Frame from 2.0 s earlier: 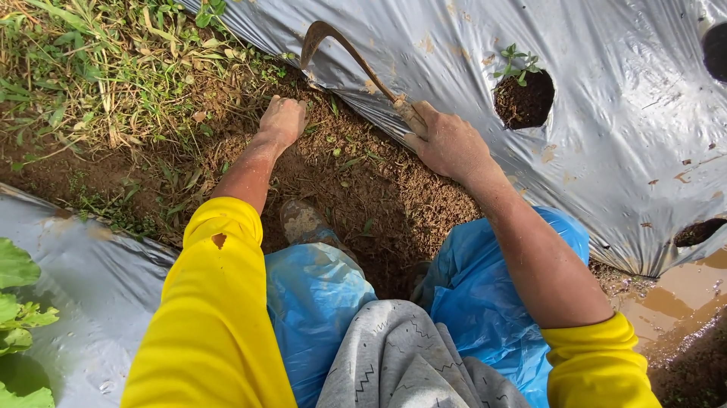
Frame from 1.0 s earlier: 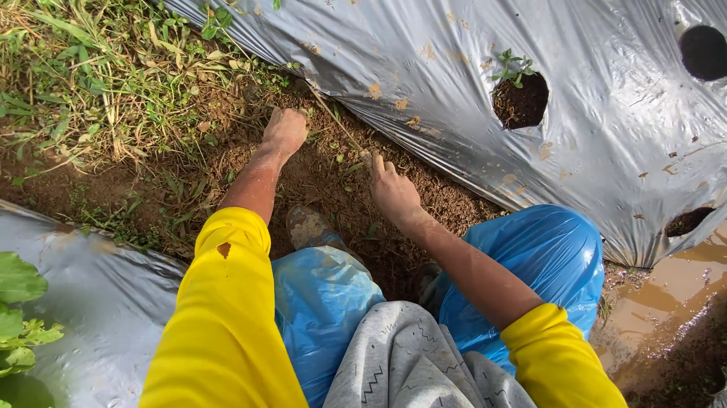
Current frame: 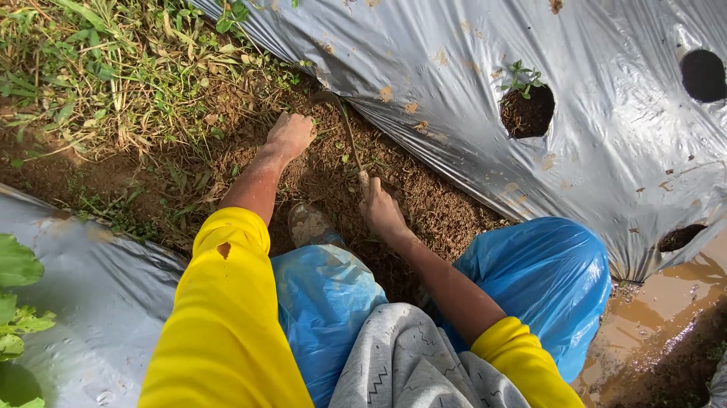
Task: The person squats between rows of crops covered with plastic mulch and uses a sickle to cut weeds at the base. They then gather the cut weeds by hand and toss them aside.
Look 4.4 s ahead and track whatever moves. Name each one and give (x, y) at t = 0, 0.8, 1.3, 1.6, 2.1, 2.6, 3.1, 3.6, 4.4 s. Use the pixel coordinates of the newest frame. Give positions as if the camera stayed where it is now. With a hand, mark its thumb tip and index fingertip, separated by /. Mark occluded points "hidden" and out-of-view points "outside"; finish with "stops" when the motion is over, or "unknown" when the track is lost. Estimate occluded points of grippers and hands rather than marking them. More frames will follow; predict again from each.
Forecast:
sickle with wooden handle: (349, 134) (352, 156) (353, 106) (357, 132) (357, 143) (348, 142) (360, 149) (334, 108) (336, 119)
left hand: (316, 136)/(309, 132) (280, 124)/(277, 121) (312, 155)/(301, 123) (301, 141)/(305, 133) (303, 134)/(304, 130) (303, 130)/(302, 131) (274, 128)/(279, 117) (267, 152)/(275, 128) (280, 116)/(287, 97)
right hand: (363, 209)/(365, 189) (359, 221)/(366, 199) (349, 177)/(360, 160) (354, 199)/(369, 177) (357, 207)/(373, 185) (350, 203)/(367, 181) (354, 211)/(370, 192) (340, 178)/(353, 157) (337, 186)/(355, 164)

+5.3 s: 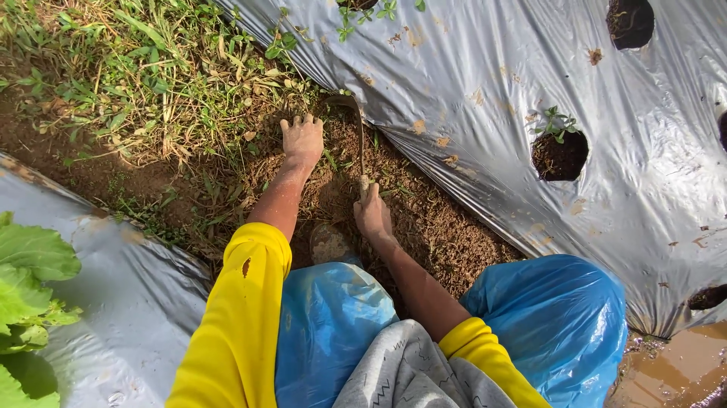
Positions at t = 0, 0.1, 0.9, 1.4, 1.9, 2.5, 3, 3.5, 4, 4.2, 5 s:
sickle with wooden handle: (362, 142) (364, 154) (359, 143) (360, 143) (361, 154) (366, 161) (363, 163) (360, 169) (367, 183) (380, 170) (356, 140)
left hand: (313, 136)/(319, 128) (313, 136)/(318, 128) (319, 159)/(306, 135) (323, 158)/(305, 134) (320, 159)/(304, 135) (321, 163)/(304, 135) (320, 163)/(306, 135) (307, 141)/(319, 118) (303, 134)/(300, 125) (302, 136)/(301, 130) (300, 145)/(300, 139)
right hand: (354, 205)/(377, 184) (357, 215)/(377, 195) (352, 207)/(370, 187) (349, 206)/(372, 183) (351, 215)/(372, 192) (363, 220)/(374, 204) (357, 221)/(372, 205) (353, 222)/(369, 206) (367, 240)/(378, 220) (372, 229)/(389, 210) (354, 196)/(364, 188)

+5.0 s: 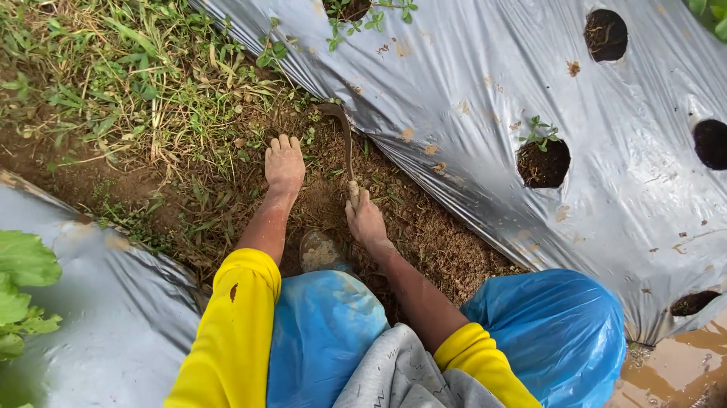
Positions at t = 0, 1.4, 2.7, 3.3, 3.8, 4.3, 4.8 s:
sickle with wooden handle: (349, 147) (317, 153) (343, 125) (346, 129) (357, 147) (346, 150) (332, 133)
left hand: (292, 152)/(293, 146) (281, 190)/(279, 174) (287, 197)/(290, 164) stops
right hand: (346, 203)/(356, 195) (325, 201)/(334, 207) (350, 192)/(367, 176) (349, 194)/(365, 178) (358, 212)/(373, 196) (345, 214)/(355, 207) (334, 197)/(343, 190)

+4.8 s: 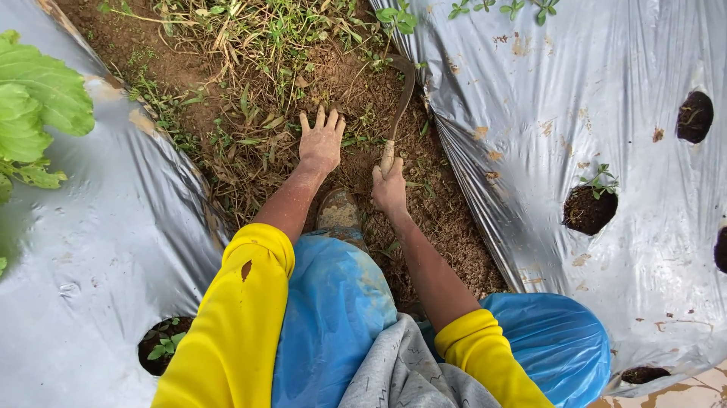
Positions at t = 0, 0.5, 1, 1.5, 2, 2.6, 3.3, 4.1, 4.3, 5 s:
sickle with wooden handle: (402, 107) (412, 112) (400, 149) (395, 135) (385, 154) (383, 156) (378, 178) (453, 161) (477, 157) (415, 199)
left hand: (330, 148)/(342, 122) (331, 149)/(342, 123) (333, 150)/(342, 120) (341, 146)/(345, 116) (357, 150)/(363, 117) (350, 148)/(355, 115) (346, 158)/(361, 135) (343, 162)/(354, 142) (328, 152)/(330, 122) (266, 135)/(246, 106)
right hand: (377, 169)/(387, 166) (385, 171)/(397, 170) (373, 206)/(388, 200) (364, 191)/(372, 191) (367, 212)/(385, 205) (370, 207)/(385, 197) (366, 235)/(374, 226) (435, 233)/(444, 230) (448, 230)/(451, 225) (400, 248)/(409, 241)

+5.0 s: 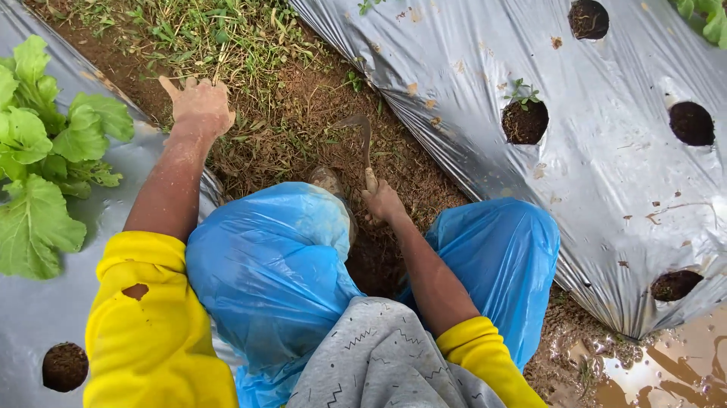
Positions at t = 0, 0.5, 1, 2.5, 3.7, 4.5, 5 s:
sickle with wooden handle: (367, 147) (388, 160) (393, 145) (386, 102) (338, 150) (350, 142) (354, 133)
left hand: (235, 113)/(219, 98) (254, 97)/(236, 70) (279, 128)/(270, 112) (351, 101)/(344, 88) (295, 126)/(311, 106) (280, 139)/(293, 107) (275, 139)/(288, 104)
right hand: (364, 190)/(376, 188) (375, 197)/(383, 201) (384, 191)/(399, 185) (363, 145)/(366, 143) (306, 180)/(325, 179) (309, 166)/(317, 168) (316, 161)/(324, 162)

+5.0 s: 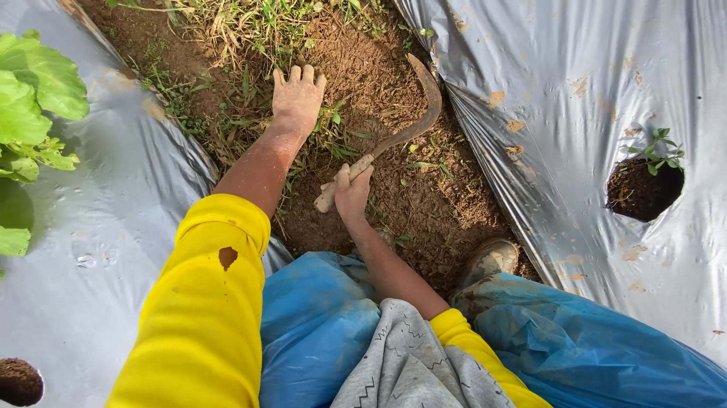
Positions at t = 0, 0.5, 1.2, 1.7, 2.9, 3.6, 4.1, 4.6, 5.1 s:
sickle with wooden handle: (400, 136) (332, 165) (319, 140) (360, 76) (367, 0) (332, 37) outside (336, 48) (335, 36)
left hand: (296, 125)/(319, 78) (291, 120)/(305, 72) (278, 120)/(261, 76) (269, 122)/(260, 93) (270, 130)/(269, 115) (277, 137)/(268, 112) (281, 141)/(268, 113) (280, 141)/(258, 94) (290, 137)/(260, 96)
right hand: (344, 165)/(353, 165) (312, 214)/(318, 217) (309, 182)/(315, 185) (355, 149)/(365, 148) (406, 83)/(408, 74) (355, 106)/(359, 101) (354, 34)/(363, 30) (363, 114)/(367, 108) (354, 100)/(359, 91)

